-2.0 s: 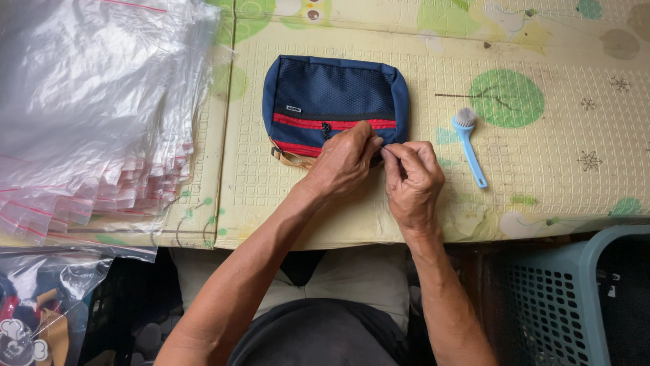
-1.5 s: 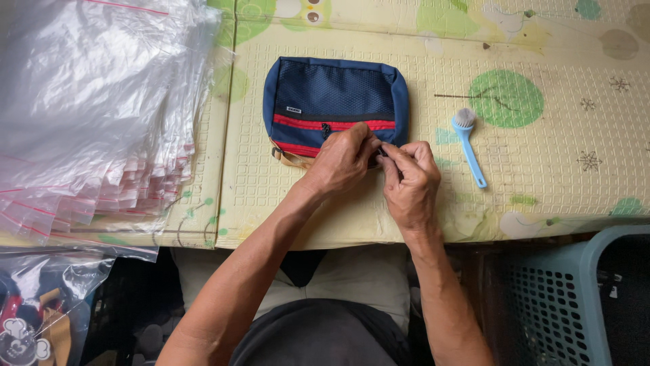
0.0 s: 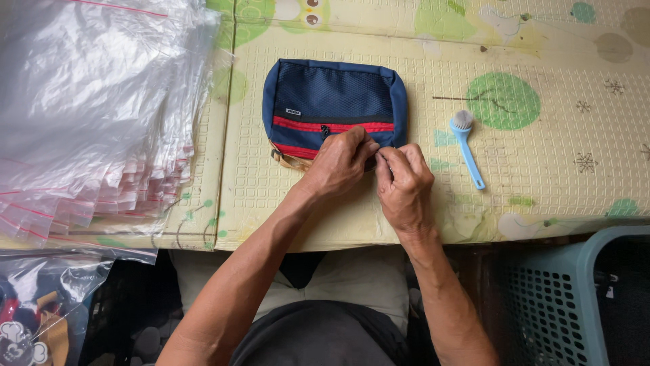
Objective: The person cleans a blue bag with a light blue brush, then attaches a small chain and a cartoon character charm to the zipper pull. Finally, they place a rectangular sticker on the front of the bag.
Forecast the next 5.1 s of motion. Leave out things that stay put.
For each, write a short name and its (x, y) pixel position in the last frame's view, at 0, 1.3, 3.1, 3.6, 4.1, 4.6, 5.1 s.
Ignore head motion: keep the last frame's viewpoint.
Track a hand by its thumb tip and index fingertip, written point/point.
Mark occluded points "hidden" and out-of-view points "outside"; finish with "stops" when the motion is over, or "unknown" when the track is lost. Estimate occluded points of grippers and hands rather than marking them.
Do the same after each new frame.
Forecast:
cartoon skull-and-crossbones tag: hidden hidden hidden hidden hidden (371, 138) (356, 126)

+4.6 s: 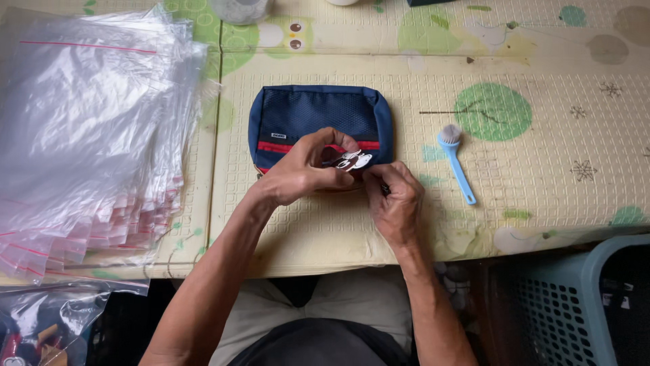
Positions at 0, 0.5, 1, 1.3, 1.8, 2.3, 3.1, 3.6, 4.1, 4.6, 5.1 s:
cartoon skull-and-crossbones tag: (348, 161) (334, 148) (347, 160) (346, 161) (348, 163) (351, 170) (348, 178) (347, 176) (349, 180) (351, 187) (349, 187)
left hand: (353, 176)/(355, 151) (348, 155)/(347, 156) (347, 168)/(349, 169) (344, 169)/(344, 170) (348, 170)/(345, 172) (355, 174)/(346, 173) (349, 179)/(351, 179) (352, 177)/(351, 165) (355, 167)/(357, 155) (353, 181)/(351, 177) (353, 177)/(346, 176)

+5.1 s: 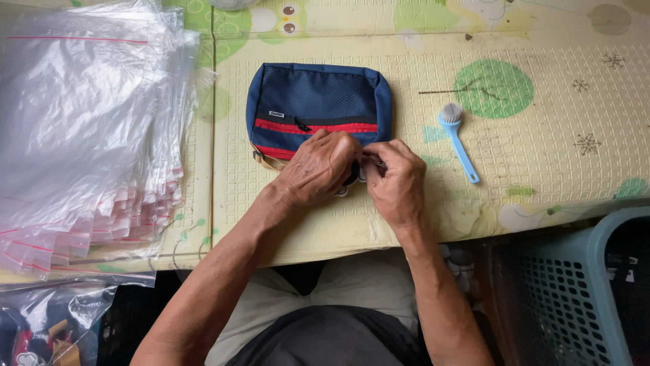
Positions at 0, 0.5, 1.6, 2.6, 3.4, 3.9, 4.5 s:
cartoon skull-and-crossbones tag: (351, 171) (347, 166) (344, 143) stops
left hand: (355, 160)/(347, 160) (351, 158)/(346, 145) (355, 173)/(361, 154) (353, 161)/(363, 151) (347, 159)/(361, 152) (352, 162)/(359, 152) (356, 155)/(355, 152)

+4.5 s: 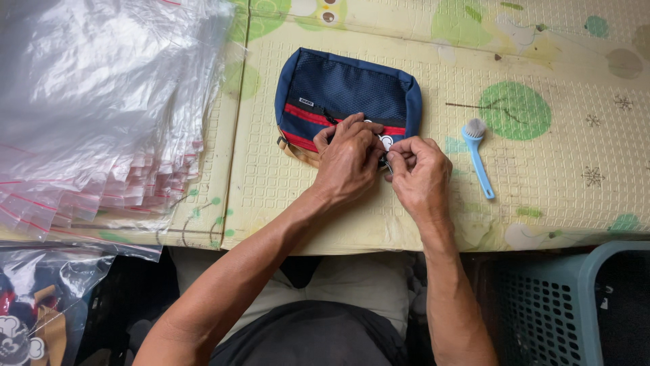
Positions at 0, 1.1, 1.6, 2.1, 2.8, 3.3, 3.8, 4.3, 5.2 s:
left hand: (381, 156)/(381, 152) (377, 155)/(378, 153) (376, 155)/(376, 150) (377, 156)/(376, 144) (377, 153)/(373, 141) (380, 155)/(371, 142) (377, 155)/(374, 143) (375, 154)/(381, 136) (375, 156)/(376, 137)
right hand: (394, 154)/(392, 153) (399, 156)/(397, 155) (395, 151)/(390, 150) (389, 155)/(398, 154) (384, 159)/(392, 153) (385, 157)/(393, 147) (389, 155)/(386, 153) (387, 157)/(398, 153) (387, 171)/(395, 165)

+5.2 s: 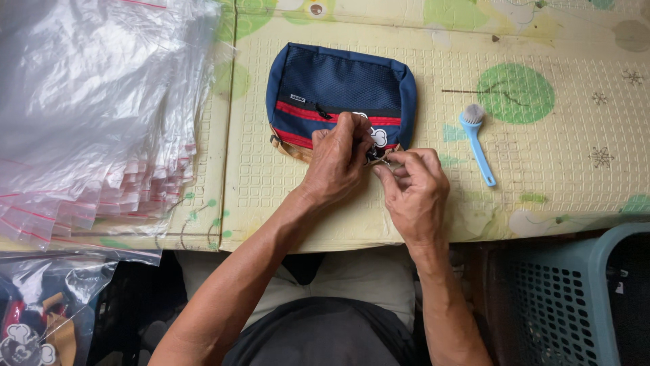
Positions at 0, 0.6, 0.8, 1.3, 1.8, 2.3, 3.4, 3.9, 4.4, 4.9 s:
thin pale tag string: (380, 160) (374, 151) (372, 144) (368, 127) (365, 152) hidden hidden hidden hidden hidden
left hand: (367, 148)/(366, 129) (367, 146)/(368, 132) (367, 143)/(368, 133) (366, 149)/(366, 142) (377, 162)/(372, 144) (373, 160)/(373, 151) (378, 158)/(372, 150) (377, 160)/(370, 150) stops
right hand: (380, 163)/(388, 156) (384, 176)/(391, 184) (394, 166)/(392, 174) (377, 147)/(375, 146) (375, 144)/(372, 145) (377, 147)/(377, 149) (385, 151)/(391, 147) (380, 169)/(384, 164) (390, 172)/(381, 165) (382, 165)/(374, 172)

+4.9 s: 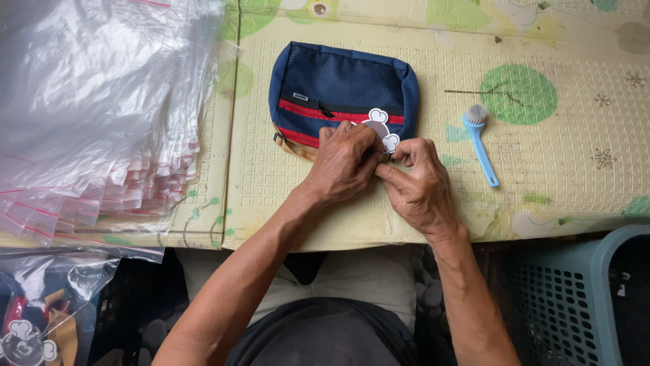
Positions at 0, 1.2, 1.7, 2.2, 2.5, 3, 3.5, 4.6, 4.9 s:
thin pale tag string: hidden (381, 167) (377, 167) (378, 161) (379, 158) (381, 152) hidden (388, 154) (388, 155)
left hand: (381, 160)/(374, 154) (382, 159)/(374, 152) (378, 160)/(372, 152) (380, 162)/(373, 152) (380, 159)/(373, 152) (374, 163)/(374, 150) (375, 156)/(376, 152) (358, 150)/(363, 140) (360, 142)/(358, 138)
right hand: (386, 163)/(378, 171) (387, 159)/(388, 163) (382, 154)/(377, 157) (386, 148)/(386, 151) (390, 149)/(391, 155) (391, 148)/(388, 154) (389, 147)/(385, 155) (396, 156)/(397, 163) (393, 157)/(395, 165)

